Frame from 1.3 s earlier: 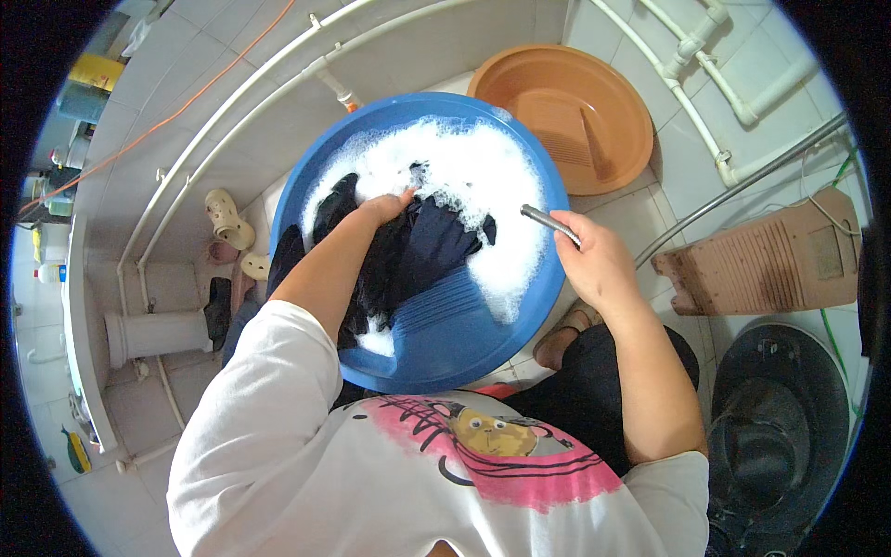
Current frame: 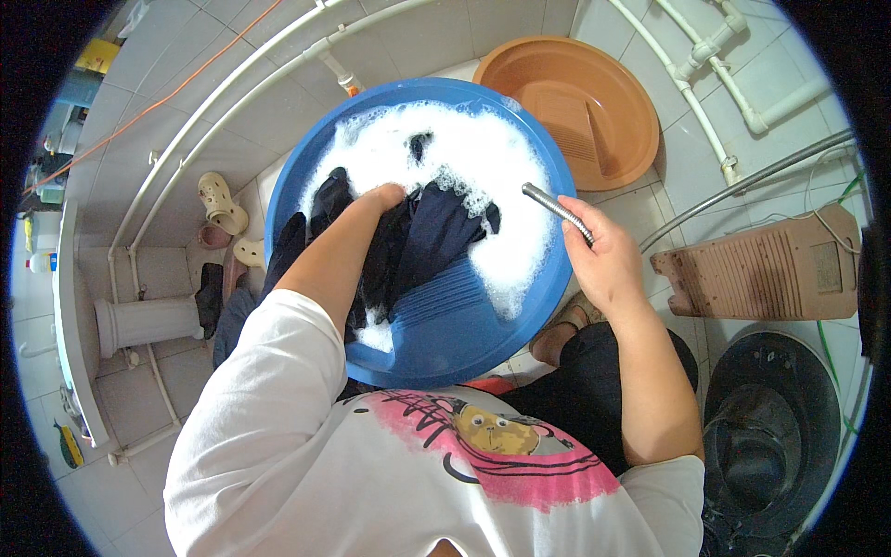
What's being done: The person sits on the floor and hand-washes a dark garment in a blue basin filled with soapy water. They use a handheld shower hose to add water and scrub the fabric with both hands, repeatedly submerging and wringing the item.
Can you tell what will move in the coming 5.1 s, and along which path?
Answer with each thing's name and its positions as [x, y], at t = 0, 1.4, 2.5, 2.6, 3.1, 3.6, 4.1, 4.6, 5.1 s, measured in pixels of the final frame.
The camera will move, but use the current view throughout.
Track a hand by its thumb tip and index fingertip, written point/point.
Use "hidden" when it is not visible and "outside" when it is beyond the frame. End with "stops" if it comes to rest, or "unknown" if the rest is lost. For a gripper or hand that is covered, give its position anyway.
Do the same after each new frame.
dark garment: [411, 240] [410, 241] [411, 240] [411, 241] [410, 241] [410, 242] [392, 254] [352, 209] [347, 179]
left hand: [396, 199]/[395, 199] [426, 166]/[401, 133] [415, 180]/[394, 155] [413, 181]/[393, 158] [411, 187]/[393, 167] [411, 191]/[395, 175] [411, 206]/[395, 189] [322, 139]/[319, 120] [318, 129]/[295, 104]

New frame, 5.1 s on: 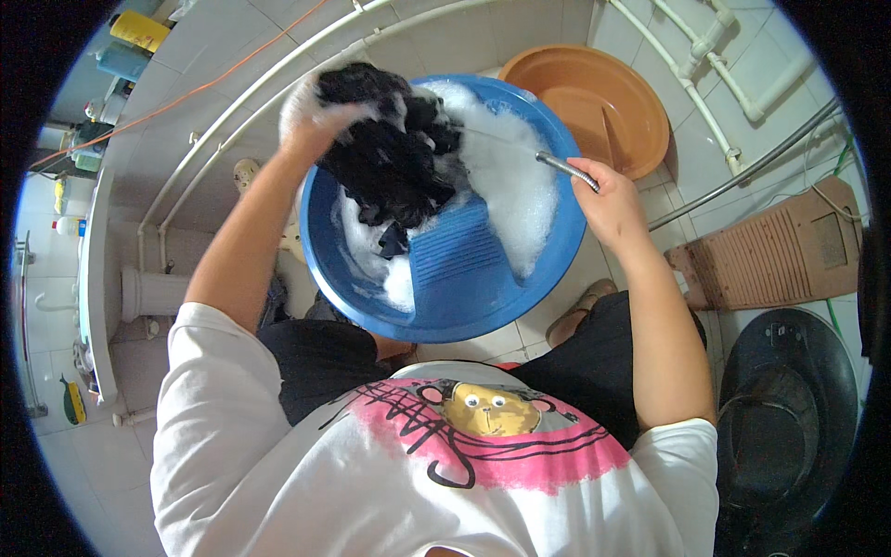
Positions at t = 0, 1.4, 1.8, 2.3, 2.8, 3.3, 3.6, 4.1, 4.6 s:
dark garment: [386, 153] [439, 193] [424, 192] [437, 193] [447, 191] [413, 189] [427, 197] [469, 192] [474, 182]
left hand: [364, 108]/[344, 87] [452, 169]/[437, 163] [408, 206]/[391, 189] [436, 186]/[426, 162] [438, 172]/[427, 164] [385, 142]/[374, 134] [418, 186]/[402, 148] [465, 216]/[463, 172] [456, 193]/[453, 190]
right hand: [578, 178]/[575, 163] [577, 192]/[577, 181] [569, 186]/[566, 173] [565, 186]/[564, 175] [576, 192]/[574, 178] [575, 183]/[573, 170] [567, 180]/[565, 165] [572, 182]/[570, 167] [575, 190]/[575, 177]

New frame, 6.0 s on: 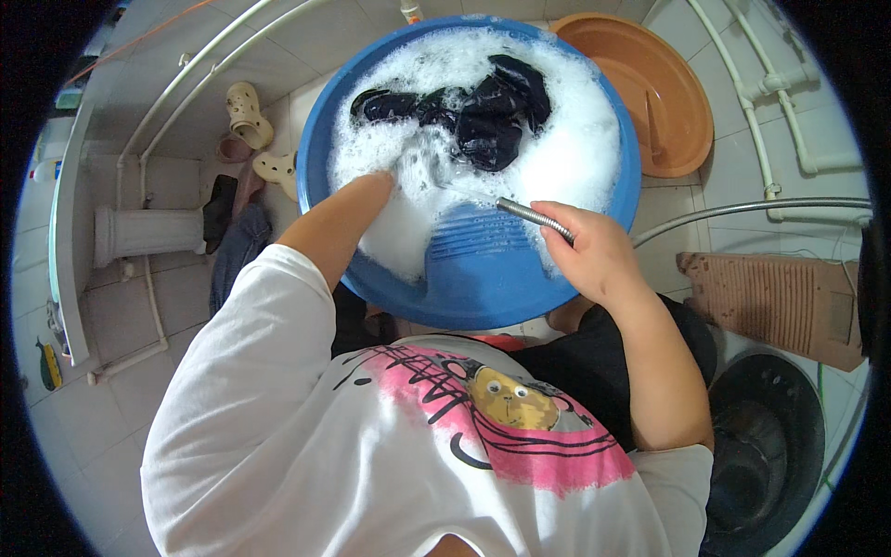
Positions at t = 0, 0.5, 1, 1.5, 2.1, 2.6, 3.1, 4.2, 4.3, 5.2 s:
dark garment: [480, 118] [489, 111] [478, 111] [462, 108] stops
metal shower hose: [537, 219] [539, 209] [535, 205] [546, 200] [521, 215] [519, 215] [543, 217] stops
left hand: [410, 180]/[412, 164] [423, 101]/[416, 68] [413, 167]/[395, 163] [353, 174]/[347, 153] [360, 203]/[355, 188] [367, 208]/[358, 195] stops
right hand: [548, 232]/[539, 209] [551, 225]/[542, 204] [548, 219]/[539, 198] [558, 215]/[551, 194] [535, 227]/[525, 202] [534, 229]/[524, 204] [555, 231]/[546, 207] stops

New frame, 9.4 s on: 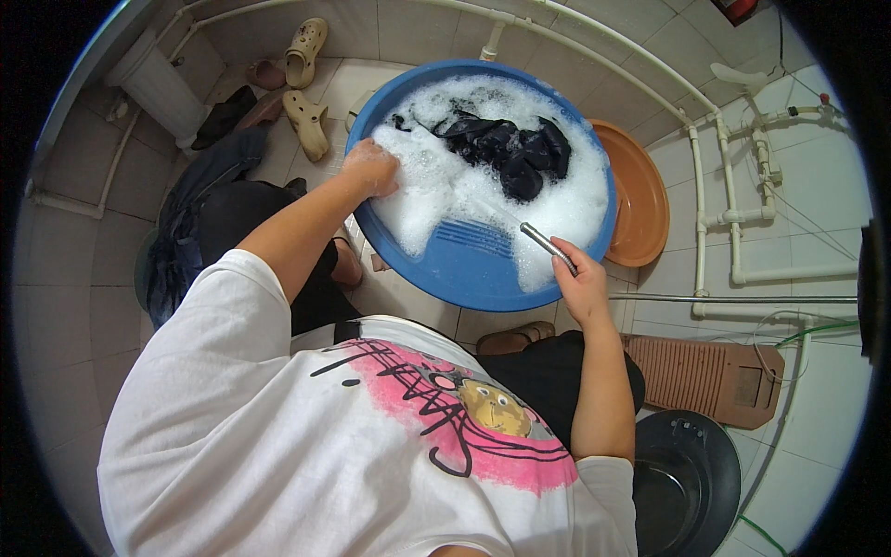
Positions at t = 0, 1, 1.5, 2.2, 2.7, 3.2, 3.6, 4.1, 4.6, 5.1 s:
metal shower hose: [550, 246] [548, 247] [547, 247] [555, 246] [625, 255] [799, 328] [863, 318] [829, 325] [666, 256] [696, 314]
left hand: [390, 185]/[382, 172] [390, 185]/[384, 173] [389, 186]/[382, 175] [389, 186]/[384, 174] [390, 180]/[384, 169] [507, 195]/[518, 166] [517, 199]/[524, 174] [471, 183]/[478, 163] [447, 190]/[455, 160] [457, 191]/[470, 160]
right hand: [555, 260]/[553, 242] [554, 261]/[553, 243] [553, 260]/[552, 242] [559, 258]/[559, 241] [597, 258]/[601, 242] [783, 304]/[802, 304] unknown

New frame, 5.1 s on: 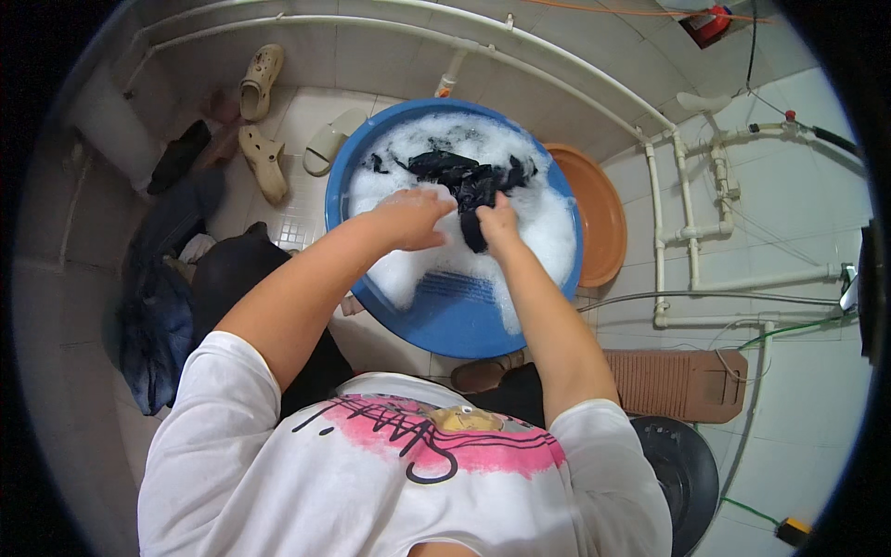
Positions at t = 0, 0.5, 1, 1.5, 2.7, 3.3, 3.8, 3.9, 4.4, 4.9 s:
dark garment: [471, 188] [469, 229] [445, 188] [464, 227] [467, 242] [524, 129] [456, 199] [475, 222] [451, 188] [443, 204]
left hand: [437, 240]/[448, 205] [452, 253]/[470, 241] [394, 122]/[438, 124] [446, 268]/[443, 225] [463, 248]/[482, 205] [634, 70]/[638, 61] [400, 172]/[417, 135] [465, 237]/[482, 191] [440, 128]/[464, 131] [448, 243]/[455, 211]
right hand: [478, 209]/[489, 193] [484, 271]/[479, 266] [518, 235]/[522, 220] [525, 250]/[527, 236] [505, 205]/[493, 189] [483, 212]/[519, 180] [556, 190]/[553, 163] [524, 202]/[522, 176] [525, 216]/[518, 209] [501, 263]/[509, 253]

